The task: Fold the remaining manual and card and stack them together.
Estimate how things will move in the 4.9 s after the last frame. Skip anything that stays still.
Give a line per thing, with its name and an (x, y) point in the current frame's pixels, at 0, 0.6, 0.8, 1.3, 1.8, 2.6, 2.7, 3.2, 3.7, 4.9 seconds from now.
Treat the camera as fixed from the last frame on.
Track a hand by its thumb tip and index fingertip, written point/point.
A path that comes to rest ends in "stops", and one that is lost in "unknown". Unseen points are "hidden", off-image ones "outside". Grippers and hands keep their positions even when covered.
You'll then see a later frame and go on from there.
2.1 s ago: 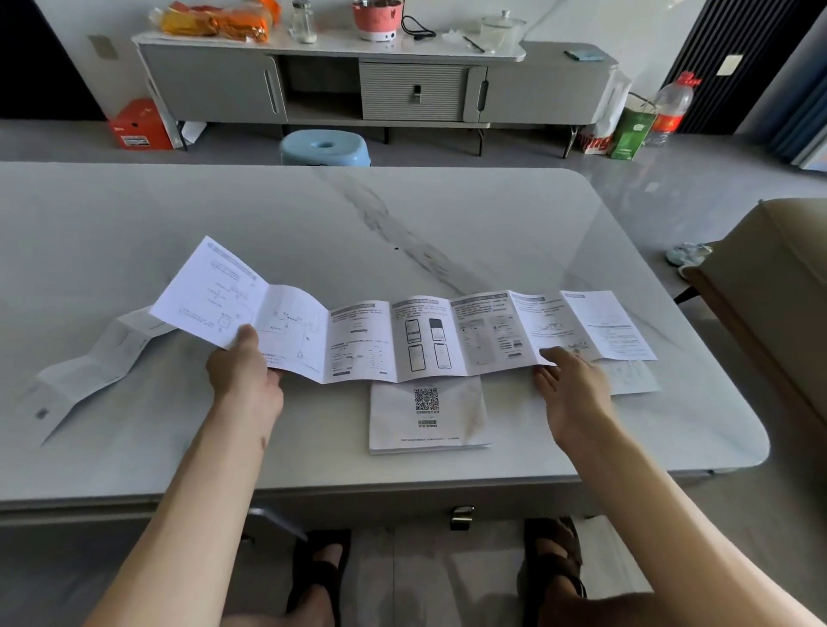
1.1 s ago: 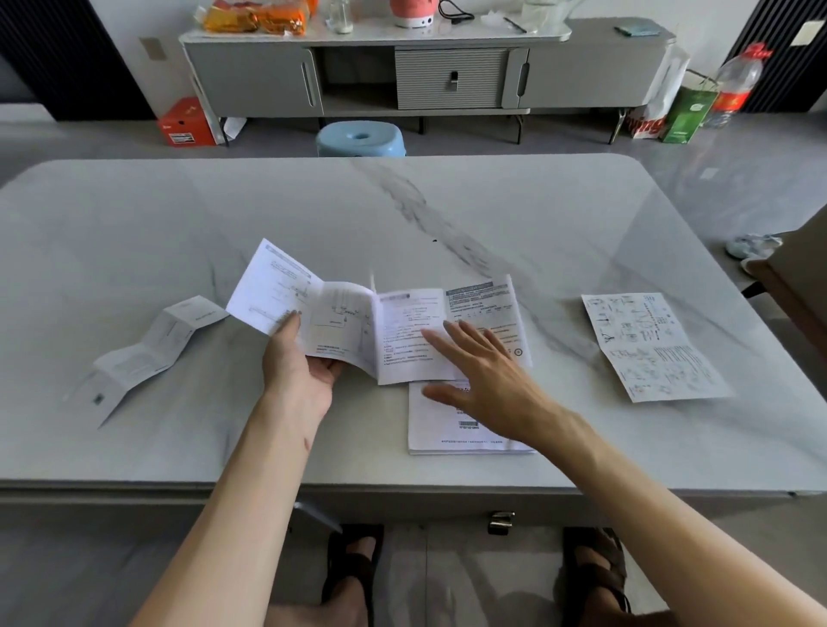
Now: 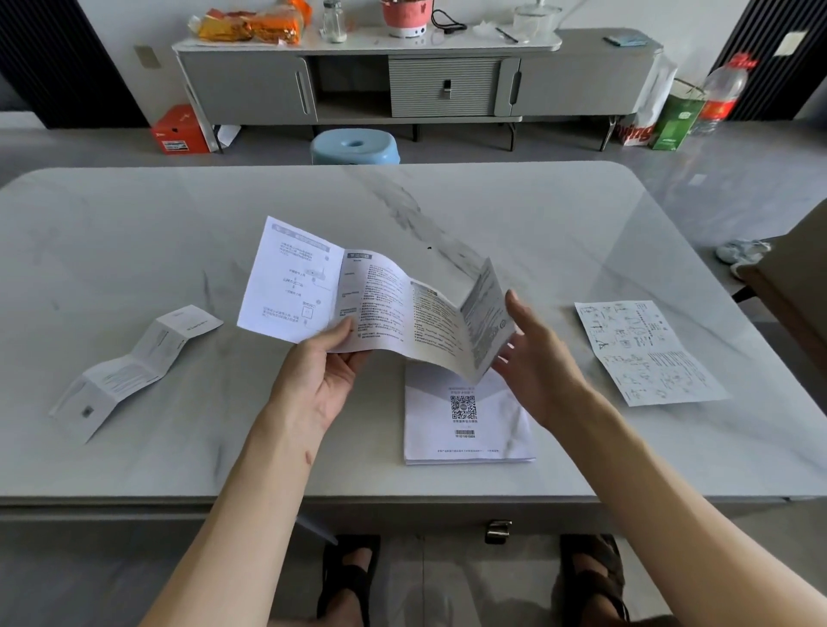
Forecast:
white fold-out manual: (385, 308) (409, 297) (427, 303) (451, 300) (488, 325) (466, 397) stops
leaflet with man's portrait: (643, 353) (643, 353) (643, 353) (643, 353) (643, 353) (643, 353) (643, 353) (643, 353) (635, 341) (500, 314)
left hand: (357, 323)/(350, 299) (384, 319)/(388, 294) (388, 320)/(388, 291) (430, 334)/(445, 310) (435, 315)/(458, 315) (435, 398)/(431, 358) (434, 398)/(431, 357) (453, 418)/(435, 354) (430, 339)/(427, 332) (470, 336)/(462, 339)
right hand: (508, 292)/(479, 304) (482, 327)/(482, 314) (497, 329)/(495, 310) (461, 327)/(477, 289) (496, 329)/(481, 303) (477, 394)/(478, 363) (476, 394)/(477, 362) (504, 376)/(508, 340) (607, 382)/(614, 338) (549, 321)/(517, 299)

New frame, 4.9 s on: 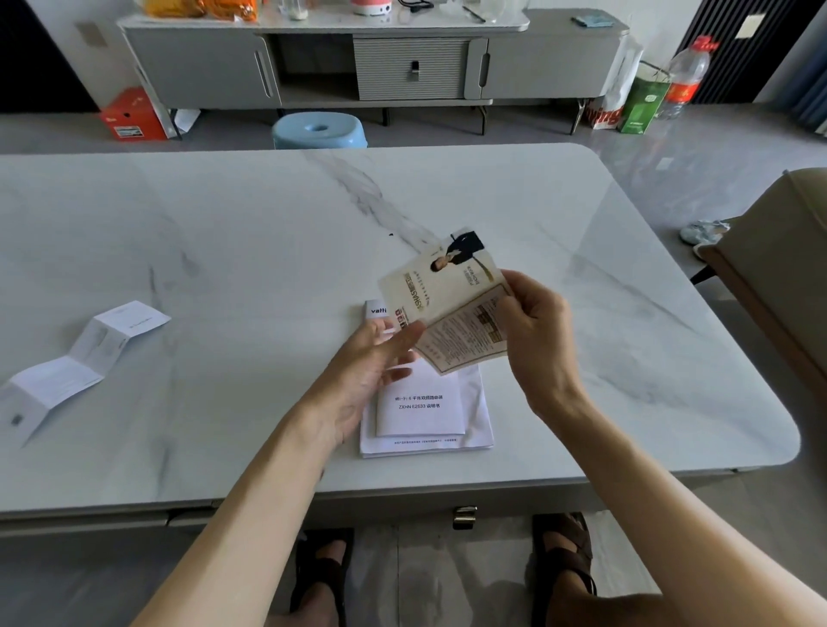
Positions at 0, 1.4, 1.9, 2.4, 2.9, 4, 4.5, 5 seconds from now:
leaflet with man's portrait: (448, 300) (388, 304) (414, 365) (412, 386) (411, 389) (411, 400) stops
small white folding card: (80, 363) (80, 363) (80, 363) (80, 363) (80, 363) (149, 320) (332, 264) (427, 322)
left hand: (422, 323)/(418, 327) (382, 292)/(410, 312) (400, 360)/(388, 343) (390, 390)/(379, 361) (388, 391)/(379, 366) (158, 359)/(108, 338) (334, 279)/(313, 250) (420, 358)/(411, 324)
right hand: (502, 306)/(470, 283) (430, 327)/(438, 327) (435, 366)/(437, 339) (430, 386)/(440, 354) (429, 384)/(438, 351) (394, 360)/(379, 350) (410, 288)/(383, 314) (458, 298)/(449, 309)

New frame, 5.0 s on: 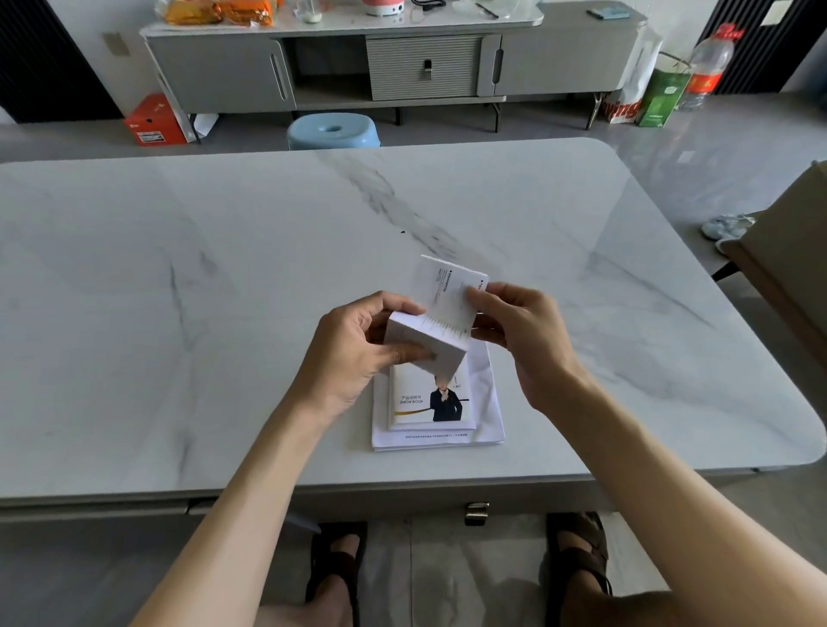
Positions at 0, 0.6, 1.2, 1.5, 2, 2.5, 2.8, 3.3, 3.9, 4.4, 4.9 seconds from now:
small white folding card: (437, 317) (403, 318) (418, 322) (418, 325) (423, 331) (419, 335) (426, 356) (424, 375) (423, 381) (426, 382) (419, 389)
left hand: (430, 353)/(421, 319) (404, 324)/(379, 307) (370, 289)/(396, 309) (395, 328)/(385, 302) (406, 346)/(404, 319) (396, 333)/(399, 333) (414, 364)/(404, 362) (411, 389)/(400, 391) (416, 384)/(413, 349) (422, 402)/(415, 347) (399, 343)/(395, 318)
right hand: (469, 294)/(460, 304) (446, 301)/(446, 304) (448, 325)/(442, 319) (465, 312)/(445, 301) (442, 322)/(444, 309) (456, 318)/(443, 330) (443, 340)/(456, 316) (440, 368)/(440, 362) (437, 380)/(438, 356) (430, 398)/(437, 354) (443, 342)/(438, 334)

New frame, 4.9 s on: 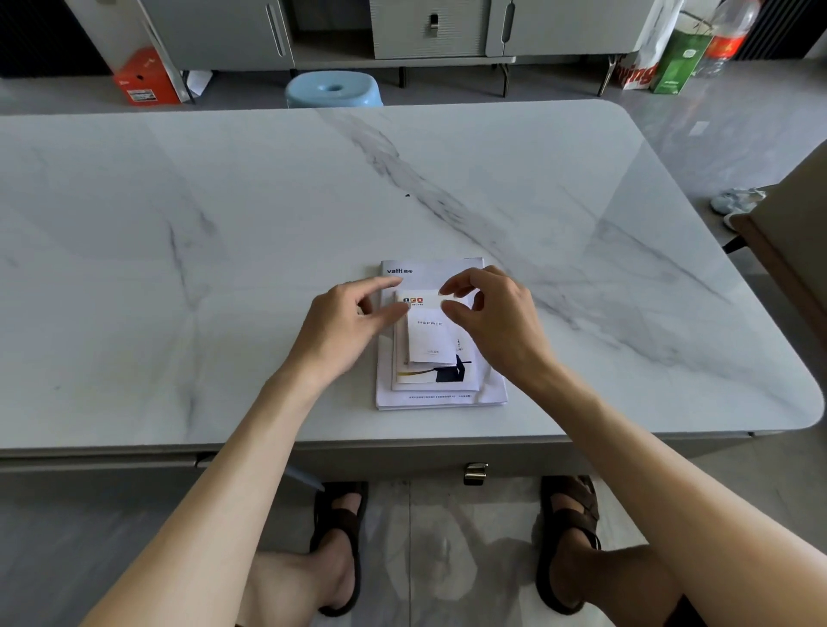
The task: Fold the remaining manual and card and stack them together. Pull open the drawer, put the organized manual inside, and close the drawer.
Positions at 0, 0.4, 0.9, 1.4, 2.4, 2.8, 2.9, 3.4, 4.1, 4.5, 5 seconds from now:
leaflet with man's portrait: (433, 370) (433, 370) (433, 370) (433, 370) (433, 370) (433, 370) (433, 370) (433, 366) outside outside (59, 584)
small white folding card: (430, 336) (430, 336) (430, 336) (430, 336) (430, 336) (430, 336) (430, 336) (428, 353) outside (22, 587) (76, 574)
large white booklet: (434, 275) (434, 275) (434, 275) (434, 275) (434, 275) (434, 275) (434, 275) (429, 282) outside (84, 527) (125, 512)
gray-fronted wooden drawer: (103, 465) (103, 465) outside outside outside stops
left hand: (405, 303)/(401, 279) (196, 409)/(214, 416) (140, 512)/(147, 478) (102, 526)/(142, 505) (169, 507)/(189, 511) (394, 334)/(375, 337) (412, 324)/(392, 324) (413, 344)/(396, 320) outside (51, 567)/(79, 523) (108, 550)/(95, 494)
right hand: (449, 303)/(443, 295) (399, 381)/(383, 377) (341, 431)/(327, 428) (327, 457)/(315, 452) (404, 390)/(390, 396) (431, 340)/(434, 335) (433, 342)/(438, 334) (434, 344)/(442, 332) (212, 435)/(207, 441) (228, 403)/(220, 411) (236, 399)/(230, 407)

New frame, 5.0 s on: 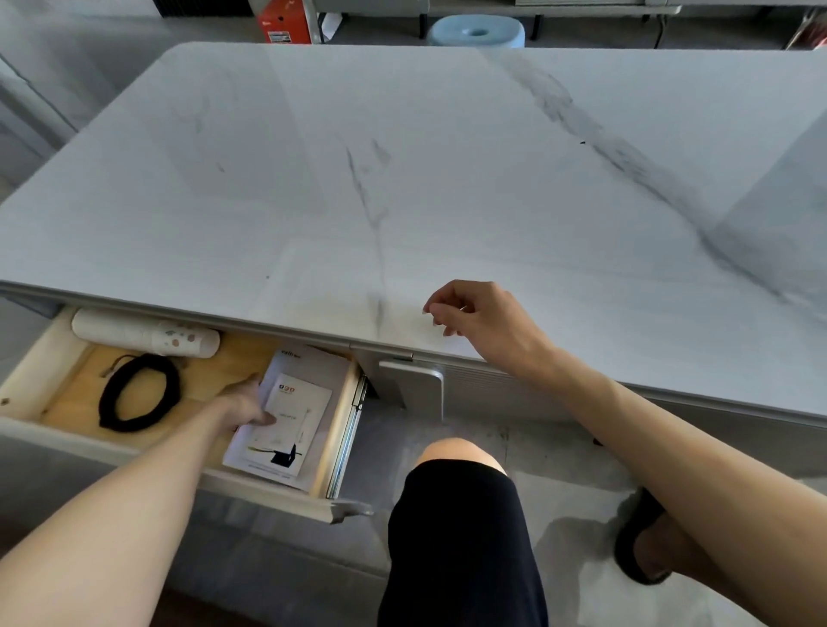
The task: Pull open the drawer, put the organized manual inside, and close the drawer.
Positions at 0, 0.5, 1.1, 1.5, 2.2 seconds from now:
leaflet with man's portrait: (287, 429) (300, 435) outside outside hidden
small white folding card: (282, 429) (294, 436) (291, 558) (291, 558) hidden
large white booklet: (300, 394) (309, 393) (313, 429) (313, 429) hidden
gray-fronted wooden drawer: (181, 414) (181, 414) (181, 414) (182, 380) (189, 341)
left hand: (276, 424)/(262, 379) (291, 427)/(275, 395) (265, 532)/(268, 489) (290, 447)/(283, 440) (345, 376)/(338, 380)
right hand: (439, 307)/(430, 314) (444, 312)/(435, 319) (463, 339)/(450, 345) (510, 370)/(497, 380) (562, 325)/(538, 331)

